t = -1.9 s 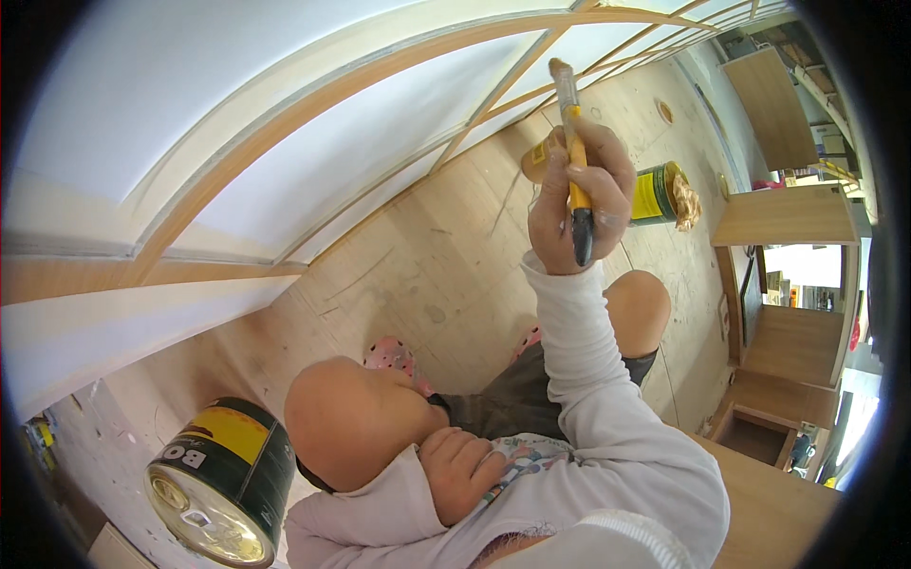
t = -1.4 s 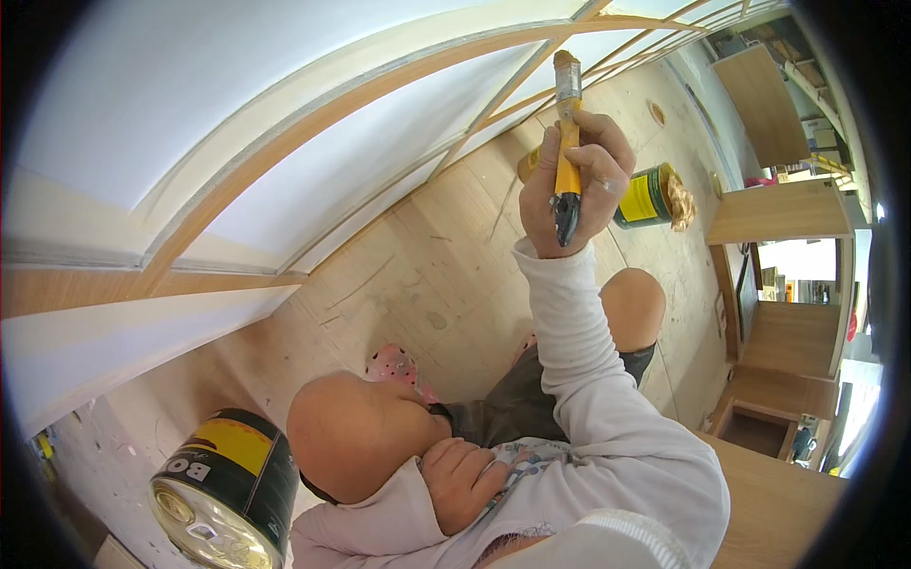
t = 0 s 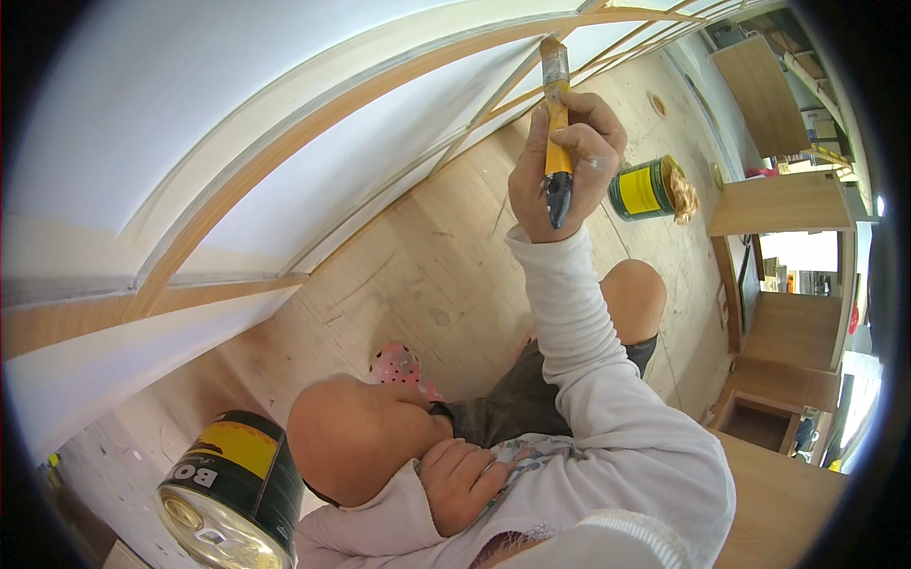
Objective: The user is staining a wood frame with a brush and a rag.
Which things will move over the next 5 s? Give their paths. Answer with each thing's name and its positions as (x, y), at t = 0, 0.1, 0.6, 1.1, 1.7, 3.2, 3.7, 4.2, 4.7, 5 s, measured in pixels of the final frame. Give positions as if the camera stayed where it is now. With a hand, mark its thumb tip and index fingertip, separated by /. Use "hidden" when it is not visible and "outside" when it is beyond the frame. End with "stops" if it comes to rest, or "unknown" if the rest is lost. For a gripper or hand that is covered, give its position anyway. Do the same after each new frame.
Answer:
yellow-handled paintbrush: (557, 131) (561, 127) (545, 121) (553, 117) (549, 129) (525, 146) (604, 151) (591, 141) (603, 141) (611, 162)
left hand: (499, 489)/(505, 464) (500, 489)/(506, 464) (500, 489)/(507, 466) (499, 492)/(505, 468) (502, 491)/(507, 466) (503, 487)/(510, 463) (508, 486)/(517, 461) (526, 480)/(535, 455) (533, 473)/(541, 448) (537, 475)/(540, 446)
right hand: (534, 112)/(555, 124) (539, 107)/(560, 117) (525, 103)/(544, 111) (528, 111)/(537, 102) (525, 122)/(530, 113) (508, 139)/(507, 129) (588, 142)/(597, 137) (578, 140)/(587, 135) (595, 137)/(598, 134) (618, 151)/(616, 152)

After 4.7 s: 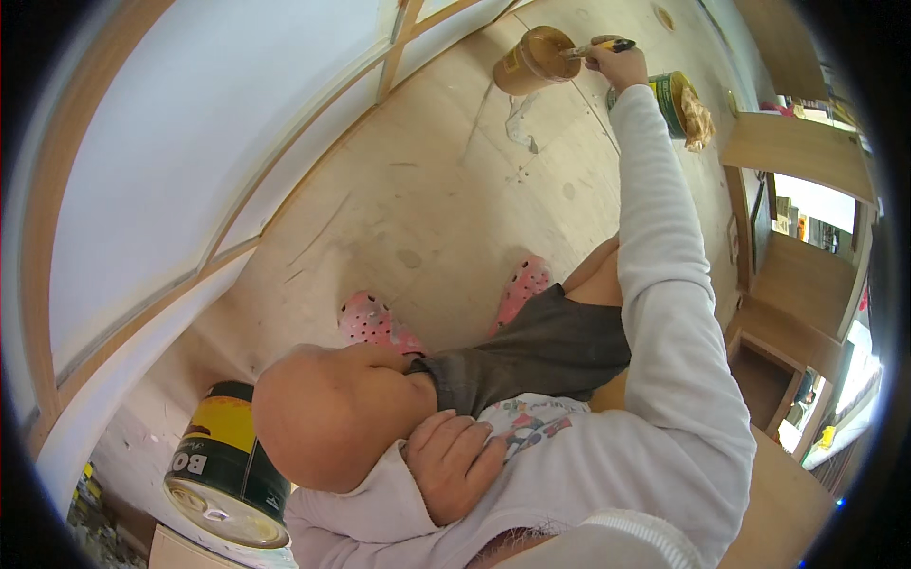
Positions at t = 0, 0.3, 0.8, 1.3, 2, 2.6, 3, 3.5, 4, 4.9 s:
yellow-handled paintbrush: (596, 48) (609, 73) (631, 68) (532, 111) (417, 107) (406, 103) (417, 88) (422, 105) (440, 107) (424, 95)
left hand: (494, 465)/(501, 441) (497, 468)/(500, 439) (495, 467)/(496, 439) (486, 470)/(491, 444) (465, 479)/(480, 454) stops
right hand: (587, 43)/(590, 40) (616, 61)/(614, 63) (631, 60)/(633, 60) (526, 108)/(549, 106) (403, 108)/(402, 102) (389, 100)/(388, 99) (402, 83)/(395, 81) (406, 97)/(402, 94) (417, 95)/(421, 93) (408, 93)/(410, 79)

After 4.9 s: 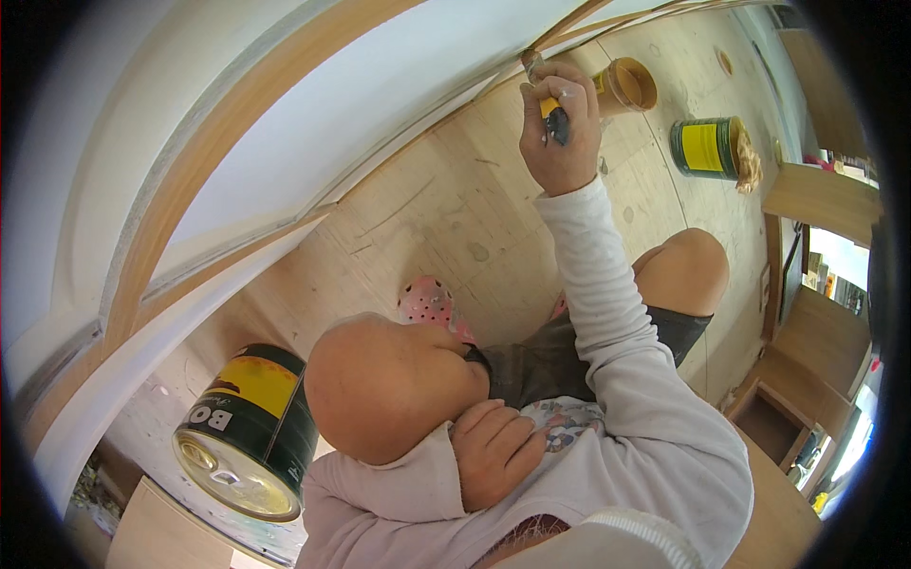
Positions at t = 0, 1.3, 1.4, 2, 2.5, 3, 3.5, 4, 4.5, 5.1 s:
yellow-handled paintbrush: (547, 98) (563, 75) (533, 86) (666, 79) (656, 83) (680, 110) (664, 110) (586, 94) (575, 73) (517, 102)
left hand: (527, 457)/(542, 435) (531, 455)/(543, 433) (531, 456)/(544, 431) (549, 449)/(561, 422) (562, 447)/(574, 419) (561, 451)/(572, 421) (553, 449)/(566, 422) (543, 455)/(554, 433) (532, 456)/(543, 435) (531, 457)/(550, 431)
right hand: (529, 93)/(541, 81) (536, 64)/(556, 63) (509, 75)/(530, 70) (655, 70)/(666, 68) (644, 79)/(656, 76) (677, 104)/(681, 104) (675, 126)/(673, 118) (569, 88)/(595, 82) (549, 66)/(573, 58) (497, 98)/(520, 83)

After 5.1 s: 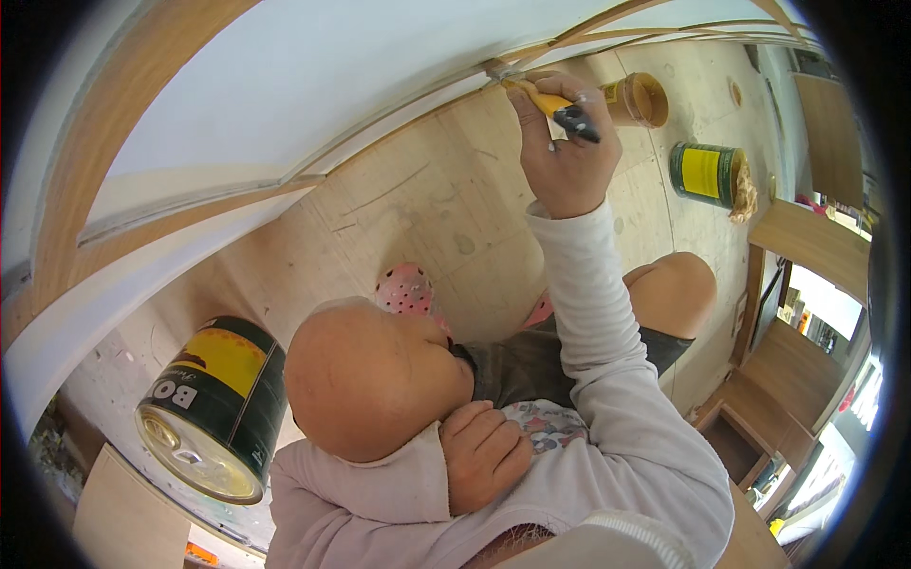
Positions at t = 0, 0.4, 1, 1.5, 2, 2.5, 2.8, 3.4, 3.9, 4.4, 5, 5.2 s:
yellow-handled paintbrush: (541, 98) (582, 77) (581, 82) (494, 105) (492, 128) (683, 102) (666, 105) (688, 135) (646, 121) (516, 96) (468, 121) (374, 185)
left hand: (509, 462)/(530, 438) (515, 466)/(527, 445) (520, 472)/(524, 453) (524, 462)/(522, 447) (518, 461)/(525, 445) (521, 461)/(537, 439) (534, 460)/(547, 435) (547, 454)/(561, 427) (542, 450)/(555, 425) (519, 469)/(527, 446) (507, 471)/(517, 449) (511, 470)/(518, 449)
right hand: (521, 90)/(548, 80) (555, 66)/(581, 58) (552, 74)/(570, 66) (470, 114)/(480, 91) (486, 118)/(497, 96) (674, 94)/(684, 93) (655, 98)/(666, 97) (688, 131)/(692, 132) (663, 131)/(661, 118) (502, 95)/(512, 79) (458, 121)/(462, 97) (380, 185)/(364, 159)

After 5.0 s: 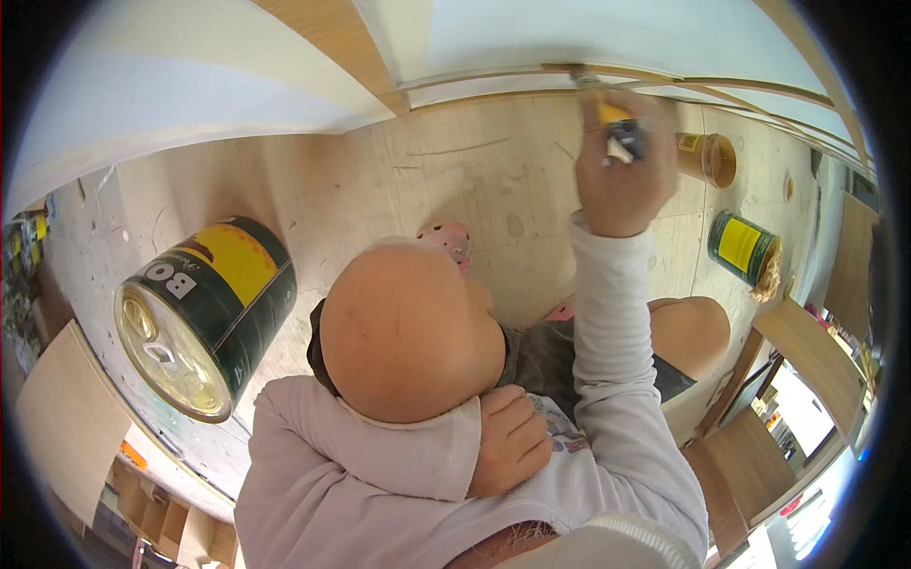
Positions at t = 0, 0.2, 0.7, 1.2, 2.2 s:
yellow-handled paintbrush: (606, 112) (506, 128) (548, 119) (553, 117) (476, 93)
right hand: (594, 108)/(614, 91) (504, 131)/(516, 99) (539, 114)/(552, 95) (529, 104)/(549, 94) (439, 97)/(467, 74)

